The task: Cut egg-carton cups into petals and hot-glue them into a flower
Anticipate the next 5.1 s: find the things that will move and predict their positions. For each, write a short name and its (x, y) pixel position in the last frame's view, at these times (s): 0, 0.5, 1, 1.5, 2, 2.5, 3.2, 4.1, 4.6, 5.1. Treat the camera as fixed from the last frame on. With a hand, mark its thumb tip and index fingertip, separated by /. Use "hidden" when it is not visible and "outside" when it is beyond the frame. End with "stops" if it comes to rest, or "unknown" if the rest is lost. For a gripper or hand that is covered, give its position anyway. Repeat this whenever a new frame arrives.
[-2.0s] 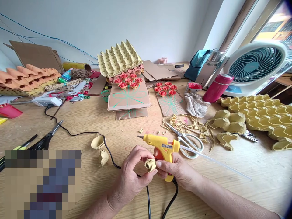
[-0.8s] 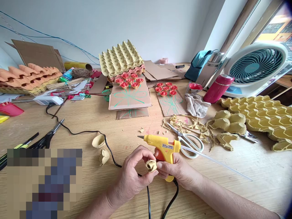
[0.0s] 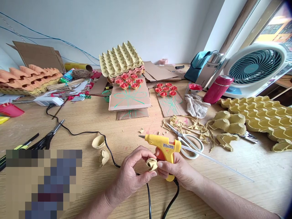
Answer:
left hand: (156, 171)/(155, 162) (155, 165)/(154, 164) (155, 167)/(156, 160) (155, 166)/(155, 163) (153, 167)/(154, 166) (153, 168)/(154, 168) (151, 167)/(154, 167) (155, 170)/(154, 166) (157, 170)/(156, 167) (157, 172)/(155, 168)

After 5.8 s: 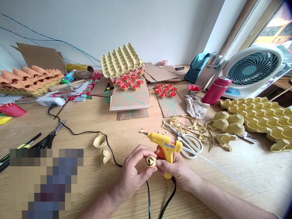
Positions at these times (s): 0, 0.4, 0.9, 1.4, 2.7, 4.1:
yellow hot glue gun: (167, 147) (170, 142) (170, 149) (167, 153) (166, 153) (165, 155)
rolled egg-carton flower bud: (151, 161) (145, 149) (137, 142) (136, 141) (136, 141) (134, 139)
left hand: (156, 165)/(156, 160) (147, 153)/(147, 146) (136, 141)/(141, 136) (136, 141)/(141, 136) (137, 144)/(141, 135) (136, 142)/(136, 136)
right hand: (157, 163)/(157, 156) (163, 149)/(161, 151) (173, 158)/(157, 155) (171, 162)/(156, 162) (172, 163)/(159, 162) (172, 167)/(158, 163)

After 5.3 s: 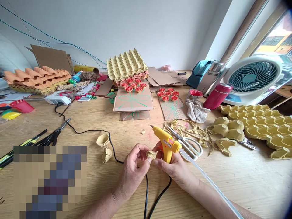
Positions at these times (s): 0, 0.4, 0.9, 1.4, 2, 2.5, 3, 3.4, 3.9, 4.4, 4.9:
left hand: (149, 157)/(150, 153) (150, 159)/(151, 154) (150, 161)/(151, 155) (151, 160)/(151, 156) (151, 159)/(153, 157) (150, 159)/(153, 156) (149, 161)/(152, 156) (150, 161)/(152, 156) (155, 159)/(151, 154) (154, 159)/(155, 157) (152, 161)/(154, 160)

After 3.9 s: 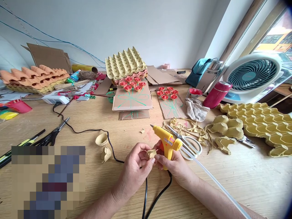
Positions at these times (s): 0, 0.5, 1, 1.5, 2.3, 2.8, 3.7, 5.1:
left hand: (154, 158)/(151, 153) (153, 158)/(154, 156) (151, 160)/(154, 159) (152, 159)/(155, 156) (152, 160)/(155, 156) (142, 150)/(142, 160) (149, 162)/(153, 158) (152, 160)/(154, 154)
right hand: (154, 156)/(157, 153) (156, 156)/(157, 152) (156, 157)/(156, 153) (157, 157)/(158, 153) (157, 159)/(158, 152) (159, 158)/(161, 149) (154, 164)/(156, 154) (154, 161)/(156, 153)

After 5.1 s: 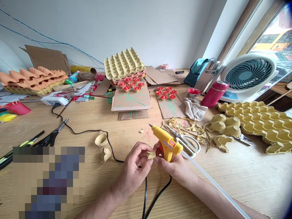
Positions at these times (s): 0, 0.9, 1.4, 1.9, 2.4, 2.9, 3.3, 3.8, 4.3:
yellow hot glue gun: (167, 144) (168, 141) (164, 142) (171, 142) (171, 144) (180, 134) (189, 130) (174, 136) (170, 141)
left hand: (151, 159)/(153, 153) (151, 162)/(154, 151) (151, 159)/(153, 155) (147, 156)/(148, 154) (150, 159)/(151, 155) (150, 157)/(150, 154) (147, 154)/(149, 148) (151, 156)/(151, 152) (153, 156)/(149, 154)
right hand: (153, 160)/(156, 152) (156, 154)/(158, 150) (157, 152)/(157, 152) (157, 153)/(160, 147) (154, 156)/(158, 151) (166, 142)/(170, 139) (173, 133)/(177, 134) (160, 147)/(163, 142) (154, 157)/(155, 150)

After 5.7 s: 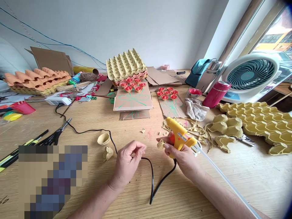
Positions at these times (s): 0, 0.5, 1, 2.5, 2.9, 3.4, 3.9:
yellow hot glue gun: (180, 135) (178, 136) (173, 141) (168, 146) (168, 145) (173, 138) (169, 139)
rolled egg-carton flower bud: (161, 145) (160, 147) (156, 150) (137, 138) (137, 138) (148, 147) (154, 155)
left hand: (143, 147)/(145, 152) (141, 138)/(145, 133) (157, 156)/(156, 143) (139, 141)/(138, 135) (138, 141)/(137, 136) (149, 151)/(149, 145) (155, 158)/(156, 155)
right hand: (164, 145)/(167, 139) (163, 146)/(166, 141) (158, 152)/(159, 146) (170, 153)/(157, 153) (170, 152)/(157, 153) (161, 149)/(160, 147) (158, 153)/(158, 149)

